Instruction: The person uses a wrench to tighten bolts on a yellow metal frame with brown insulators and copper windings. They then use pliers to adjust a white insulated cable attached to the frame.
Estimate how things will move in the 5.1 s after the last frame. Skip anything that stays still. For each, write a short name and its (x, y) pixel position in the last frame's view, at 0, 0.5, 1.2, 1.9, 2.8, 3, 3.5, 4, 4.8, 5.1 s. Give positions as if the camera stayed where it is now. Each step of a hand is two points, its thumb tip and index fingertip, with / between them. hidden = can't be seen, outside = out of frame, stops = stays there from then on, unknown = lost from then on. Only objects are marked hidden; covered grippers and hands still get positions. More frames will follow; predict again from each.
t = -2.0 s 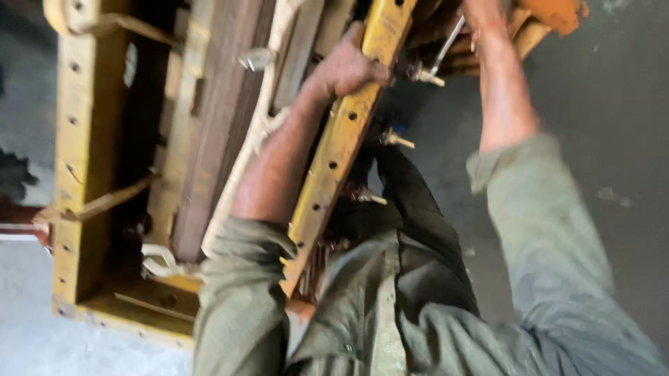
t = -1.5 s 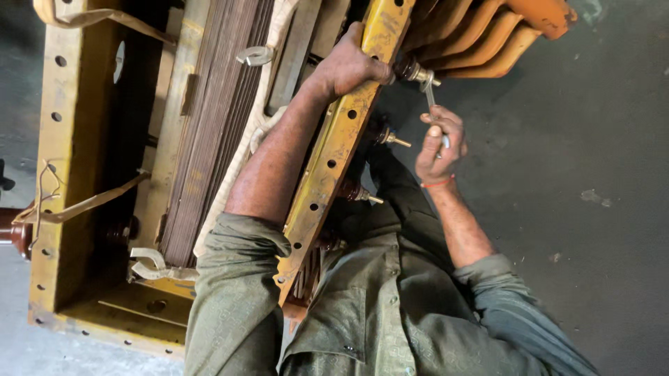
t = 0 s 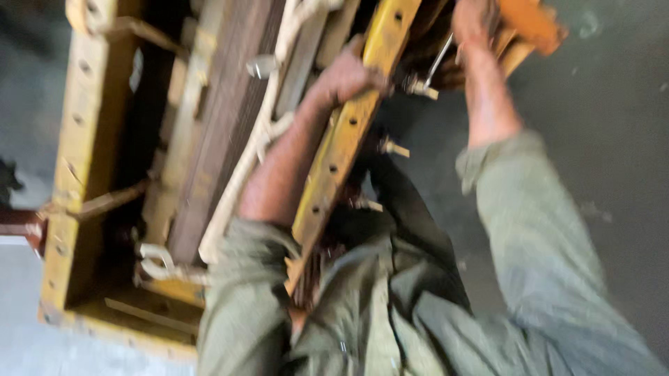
steel open-ended wrench: (444, 50) (439, 130) (444, 112) (451, 139) (452, 131) (442, 134) (423, 127) (452, 77) (432, 126) (429, 123)
left hand: (393, 94)/(375, 52) (393, 92)/(382, 59) (391, 103)/(376, 63) (398, 81)/(394, 68) (408, 62)/(414, 72) (395, 82)/(394, 58) (399, 93)/(385, 62) (397, 97)/(386, 49) (397, 79)/(395, 56) (398, 80)/(395, 54)
right hand: outside (445, 141)/(442, 136) (453, 94)/(447, 95) (471, 148)/(461, 138) (468, 146)/(460, 133) (460, 156)/(453, 145) (418, 150)/(418, 140) outside (430, 151)/(433, 143) (426, 150)/(423, 142)

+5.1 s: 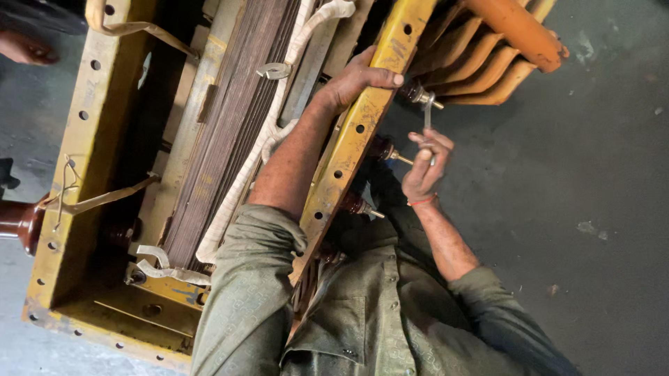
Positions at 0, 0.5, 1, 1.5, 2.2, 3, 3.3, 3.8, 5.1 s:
steel open-ended wrench: (428, 125) (449, 68) (447, 131) (425, 123) (488, 102) (423, 127) (442, 116) (512, 70) (494, 42)
right hand: (424, 152)/(421, 144) outside (468, 143)/(466, 137) (423, 146)/(425, 142) (544, 95)/(530, 88) (415, 157)/(420, 149) (496, 97)/(484, 97) (578, 59)/(547, 66) outside

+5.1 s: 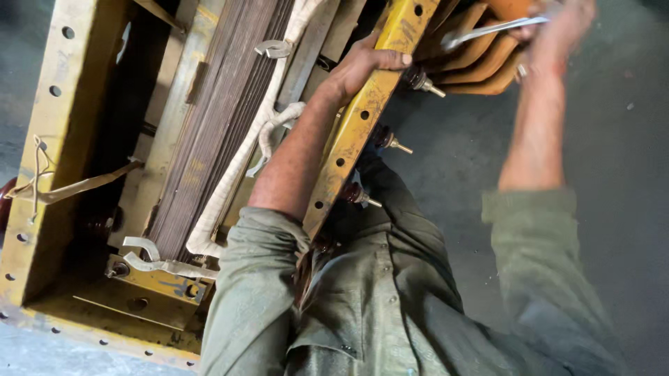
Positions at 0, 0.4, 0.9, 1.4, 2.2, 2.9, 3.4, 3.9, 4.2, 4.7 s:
steel open-ended wrench: (500, 27) (437, 115) (431, 105) (493, 39) (425, 109) (458, 64) (449, 50) (507, 76) (420, 90) (371, 95)
left hand: (405, 58)/(400, 37) (400, 58)/(401, 41) (403, 67)/(386, 30) (403, 57)/(400, 43) (399, 60)/(396, 38) (404, 66)/(393, 42) (403, 47)/(398, 35) (392, 45)/(382, 38) (392, 76)/(354, 53) outside
right hand: outside (437, 141)/(433, 135) (427, 127)/(426, 122) outside (414, 138)/(413, 134) (507, 43)/(490, 57) outside/(479, 0) (503, 68)/(507, 63) (424, 79)/(416, 81) (378, 65)/(374, 60)

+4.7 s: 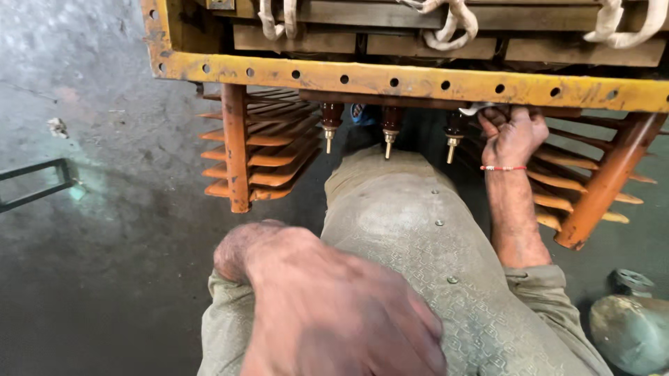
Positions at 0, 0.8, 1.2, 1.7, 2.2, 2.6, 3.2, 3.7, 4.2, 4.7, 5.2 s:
left hand: (319, 352)/(424, 273) (384, 324)/(491, 291) outside/(655, 370) outside outside outside outside outside outside outside outside
right hand: (517, 99)/(518, 95) (554, 148)/(558, 153) (563, 198)/(568, 198) (510, 274)/(510, 274) (629, 300)/(625, 299) outside outside outside outside outside outside

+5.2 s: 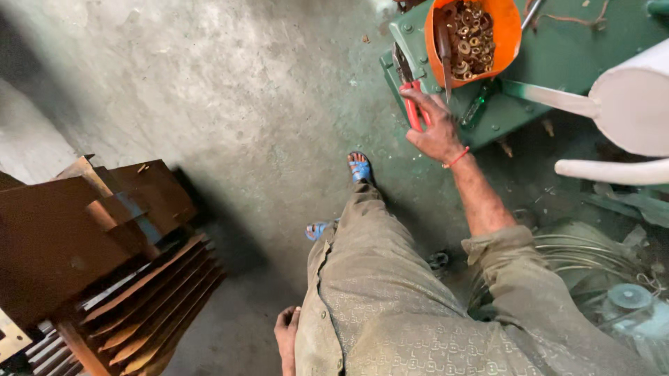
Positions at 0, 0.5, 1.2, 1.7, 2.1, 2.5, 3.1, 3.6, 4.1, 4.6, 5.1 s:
red-handled pliers: (411, 90) (353, 178) (205, 344) outside outside outside outside outside outside outside outside
left hand: (297, 308)/(297, 307) (270, 320)/(264, 320) (230, 371)/outside outside outside outside unknown
right hand: (415, 129)/(408, 92) (354, 201)/(349, 167) (233, 341)/(200, 353) outside outside outside outside outside outside outside outside

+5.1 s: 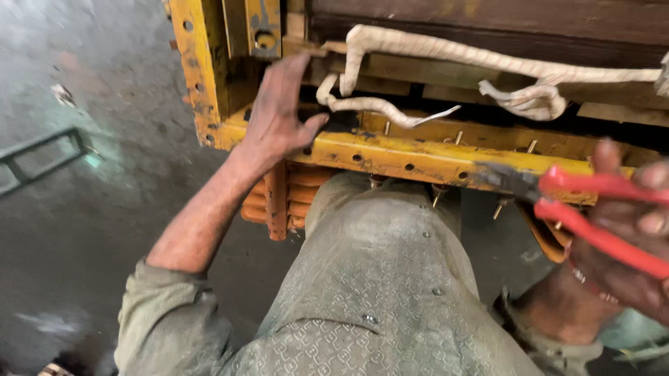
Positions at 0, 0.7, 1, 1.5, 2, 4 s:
red-handled pliers: (580, 204) (431, 117) (355, 29) (411, 25) (426, 58) hidden
white insulated cable with hooked end: (385, 108) (377, 103) (344, 81) (367, 52) (348, 69) (376, 50)
left hand: (328, 118)/(315, 45) (348, 107)/(347, 25) (336, 94)/(340, 16) (336, 104)/(300, 17) (338, 103)/(309, 27) (327, 99)/(314, 9)
right hand: (646, 237)/(632, 215) (433, 152)/(449, 39) (335, 45)/(352, 12) outside/(395, 12) (500, 95)/outside (561, 200)/(623, 171)

